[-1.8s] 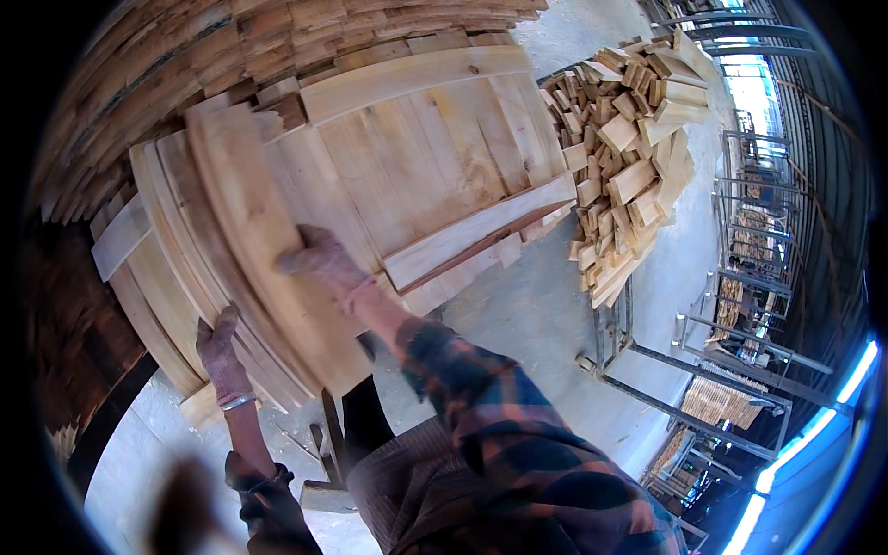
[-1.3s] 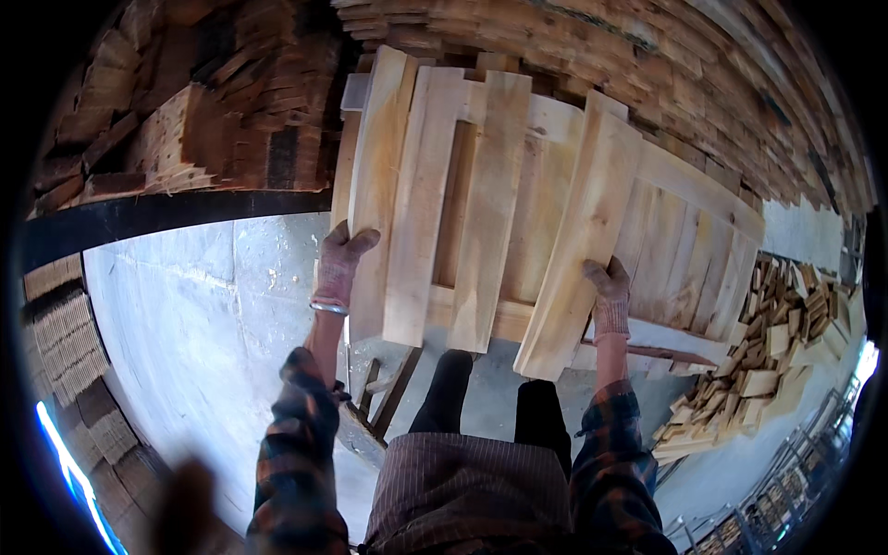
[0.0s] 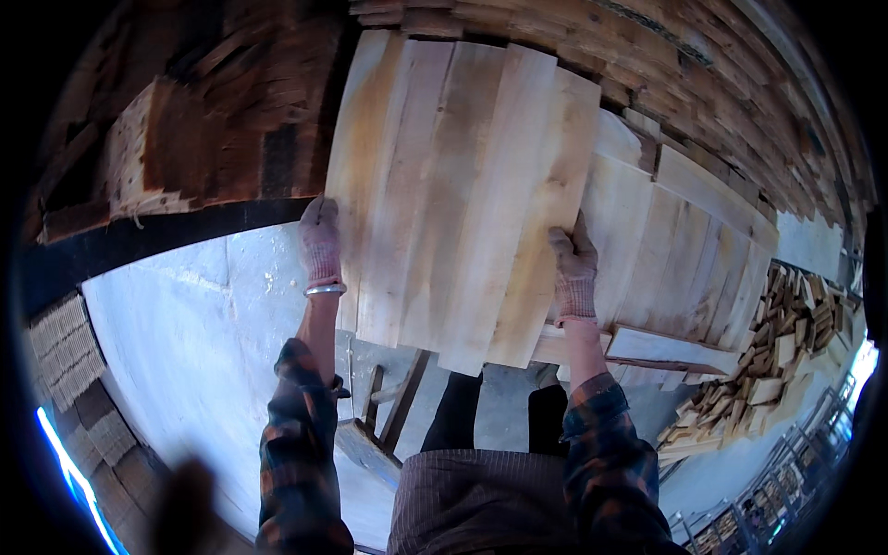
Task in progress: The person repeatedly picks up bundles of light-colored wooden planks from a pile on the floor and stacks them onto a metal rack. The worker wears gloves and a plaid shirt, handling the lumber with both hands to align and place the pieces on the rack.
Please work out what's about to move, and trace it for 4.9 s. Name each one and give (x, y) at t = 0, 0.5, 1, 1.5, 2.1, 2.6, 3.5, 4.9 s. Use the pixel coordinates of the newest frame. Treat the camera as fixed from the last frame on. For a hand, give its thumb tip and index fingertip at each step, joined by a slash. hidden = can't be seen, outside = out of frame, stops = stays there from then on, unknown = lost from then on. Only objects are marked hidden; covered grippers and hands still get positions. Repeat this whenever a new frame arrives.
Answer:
bundle of pale wooden planks: (455, 201) (466, 198) (479, 200) (486, 208) stops
bundle of light wooden planks: hidden hidden hidden hidden (848, 350) (846, 360) (849, 374) (818, 380)
left hand: (330, 198)/(327, 198) (322, 205)/(321, 207) (325, 308)/(300, 306) (387, 327)/(416, 323) (764, 277)/(739, 271) (853, 273)/(852, 259) (826, 387)/(833, 343) (802, 376)/(800, 360)
right hand: (557, 230)/(568, 201) (528, 263)/(574, 226) (541, 257)/(571, 223) (499, 261)/(516, 233) (725, 405)/(732, 385) (816, 362)/(817, 371) (826, 382)/(820, 375) (784, 402)/(778, 392)

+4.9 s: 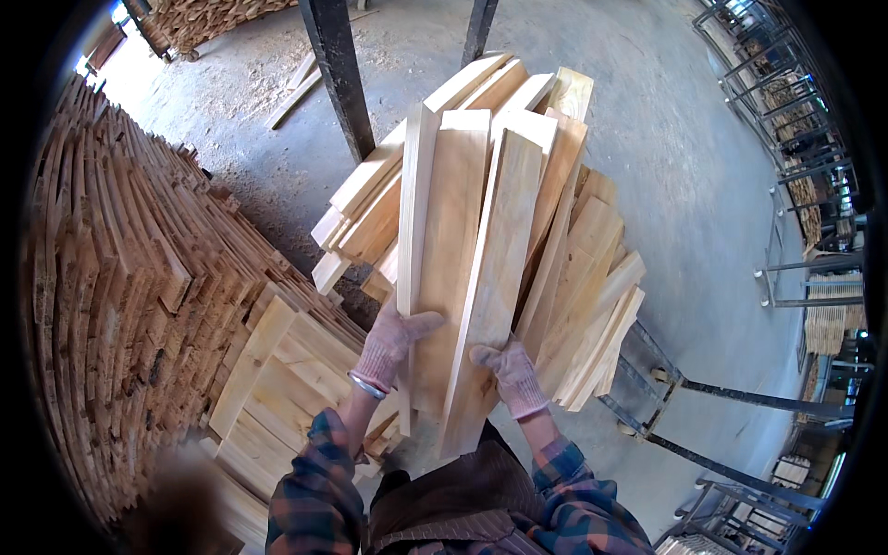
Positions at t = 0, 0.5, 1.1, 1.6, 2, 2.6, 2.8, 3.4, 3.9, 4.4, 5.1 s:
bundle of light wooden planks: (465, 271) (439, 349) (250, 410) (224, 418) (274, 456) (274, 460) (277, 452) (284, 447) (280, 457) (289, 450) (284, 457)
pale wooden plank: hidden hidden hidden hidden hidden hidden hidden hidden (300, 432) (341, 388) (330, 397)
left hand: (435, 318)/(427, 296) (440, 382)/(425, 357) (262, 439)/(254, 423) (280, 452)/(280, 446) (261, 459)/(268, 462) (267, 480)/(245, 481) (279, 487)/(255, 487) (294, 481)/(256, 483) (278, 482)/(244, 483) (273, 481)/(243, 481) (258, 492)/(247, 487)
right hand: (472, 355)/(476, 337) (486, 373)/(480, 349) (316, 436)/(285, 386) (290, 460)/(258, 418) (293, 453)/(283, 416) (281, 466)/(263, 437) (280, 470)/(261, 436) (285, 463)/(268, 426) (308, 447)/(296, 406) (344, 403)/(334, 359) (333, 407)/(319, 368)

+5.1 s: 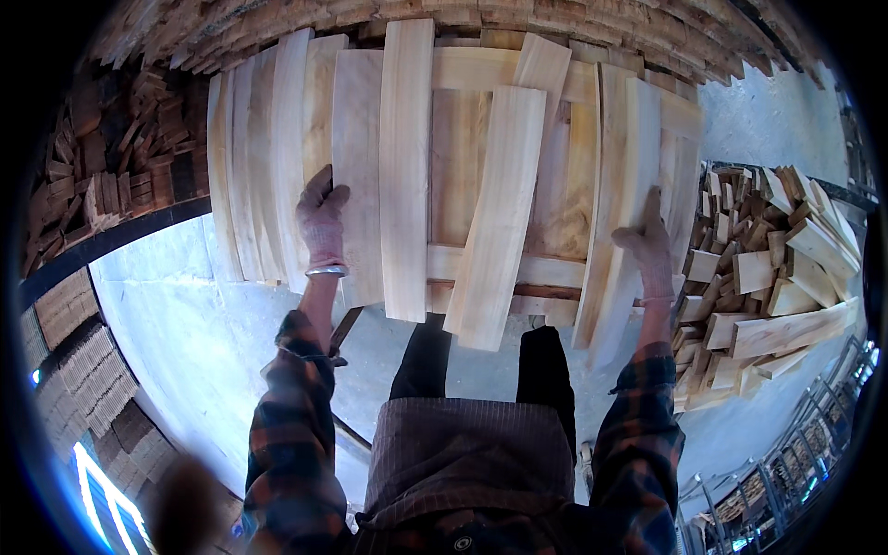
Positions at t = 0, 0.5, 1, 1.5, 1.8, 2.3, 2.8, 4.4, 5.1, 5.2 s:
bundle of light wooden planks: (465, 194) (437, 177) (449, 177) (472, 189) (472, 185) (432, 171) (436, 157) stops
pale wooden plank: (629, 222) (631, 216) (631, 216) (631, 216) (631, 216) (631, 216) (619, 214) (281, 273) (267, 272) (260, 281)
tan wooden plank: (538, 80) (538, 80) (538, 80) (538, 80) (524, 180) (349, 200) (365, 202) (327, 350) (328, 361) (294, 377)
left hand: (344, 191)/(331, 169) (368, 210)/(342, 179) (374, 206)/(342, 171) (408, 210)/(389, 176) (524, 220)/(487, 162) (382, 216)/(330, 191) (387, 214)/(325, 187) (350, 337)/(365, 334) (374, 341)/(388, 334) (348, 362)/(363, 345)
right hand: (620, 233)/(651, 191) (413, 186)/(428, 149) (436, 191)/(449, 154) (496, 227)/(556, 179) (556, 232)/(615, 177) (461, 150)/(491, 111) (590, 235)/(654, 212) (380, 296)/(345, 246) (313, 274)/(288, 242) (330, 305)/(302, 263)

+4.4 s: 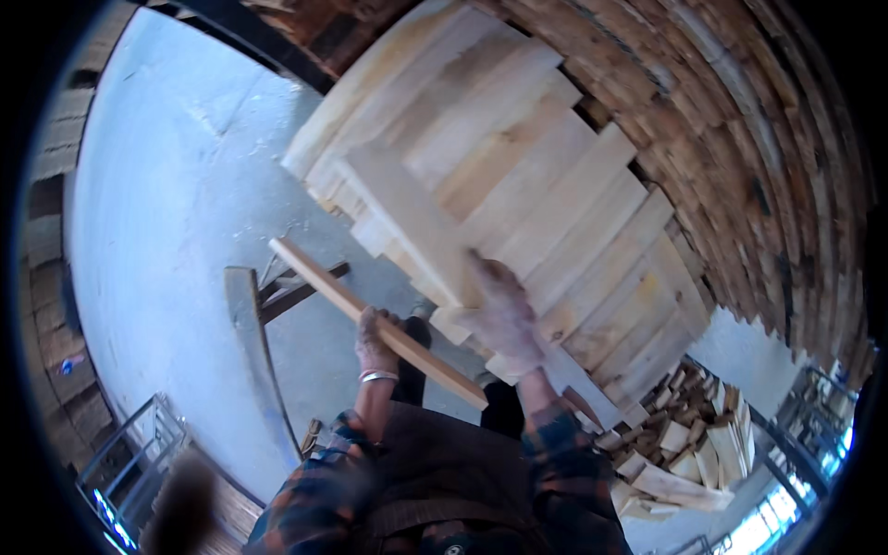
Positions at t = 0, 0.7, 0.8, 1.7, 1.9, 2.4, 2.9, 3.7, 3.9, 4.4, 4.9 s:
pale wooden plank: (413, 233) (371, 208) (360, 211) (381, 208) (390, 204) (424, 251) stops
tan wooden plank: (377, 322) (363, 328) (341, 330) (510, 78) (522, 77) (562, 111) stops
bundle of light wooden planks: hidden hidden hidden hidden hidden (733, 425) (733, 425) (733, 425) (733, 425) (733, 425) (728, 447)
left hand: (367, 309)/(377, 313) (384, 327)/(395, 326) (361, 334)/(380, 326) (467, 235)/(466, 199) (464, 229)/(462, 193) (555, 249)/(563, 212) (699, 435)/(702, 403) (662, 474)/(672, 470) (693, 447)/(693, 430) (766, 379)/(767, 357) (744, 432)/(733, 411)
right hand: (463, 309)/(472, 253) (387, 236)/(390, 192) (388, 277)/(395, 223) (532, 124)/(523, 93) (529, 138)/(538, 99) (565, 447)/(583, 439) (657, 500)/(649, 509) (658, 517)/(653, 500) (654, 500)/(649, 493) (700, 505)/(709, 492) (713, 464)/(713, 450)

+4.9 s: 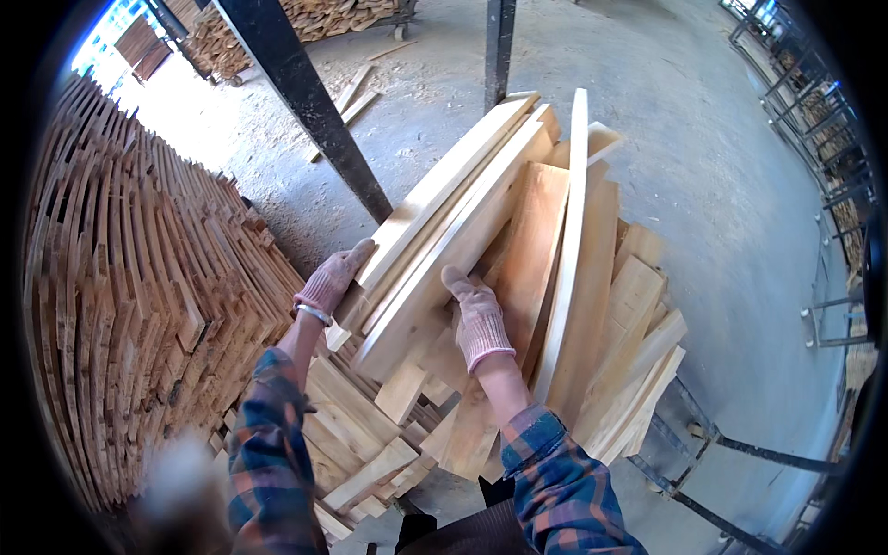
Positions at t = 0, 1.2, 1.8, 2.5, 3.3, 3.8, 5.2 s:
bundle of light wooden planks: (441, 229) (442, 377) (396, 443) (279, 463) (313, 446) (299, 457) (303, 444)
left hand: (373, 244)/(371, 263) (422, 405)/(422, 388) (384, 487)/(365, 432) (305, 484)/(272, 453) (339, 468)/(299, 469) (306, 483)/(280, 478) (301, 486)/(276, 487)
right hand: (448, 285)/(444, 270) (493, 450)/(508, 423) (440, 488)/(441, 451) (308, 463)/(301, 437) (347, 442)/(348, 399) (342, 440)/(331, 399) (348, 419)/(348, 373)

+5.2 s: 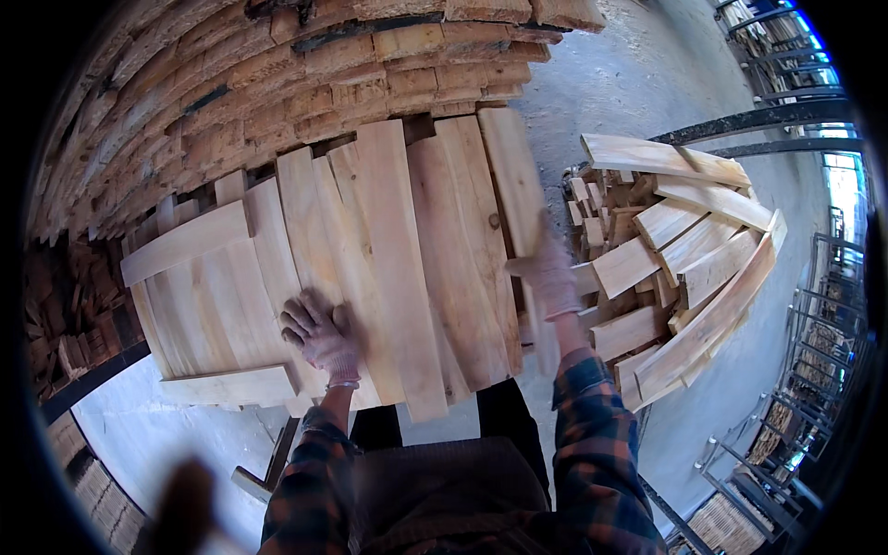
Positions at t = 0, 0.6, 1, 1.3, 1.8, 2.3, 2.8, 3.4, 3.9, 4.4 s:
pinkish wooden plank: (400, 266) (400, 266) (408, 255) (409, 327) (477, 419) (450, 408) (487, 403) (426, 353) stops
knotty light wooden plank: hidden hidden hidden hidden (256, 417) (250, 431) (246, 427) (246, 425) (255, 318) (380, 190)
left hand: (339, 307)/(299, 292) (349, 304)/(309, 289) (348, 299)/(310, 282) (354, 374)/(357, 341) (235, 381)/(246, 357) (221, 393)/(232, 395) (224, 381)/(235, 385) (221, 384)/(235, 382) (268, 342)/(259, 321) (286, 338)/(254, 320)
right hand: (508, 260)/(545, 214) (530, 235)/(544, 202) (389, 296)/(418, 235) (385, 365)/(431, 292) (449, 442)/(477, 409) (443, 410)/(465, 390) (444, 431)/(472, 397) (421, 358)/(404, 344) (366, 380)/(345, 312) (421, 201)/(385, 172)

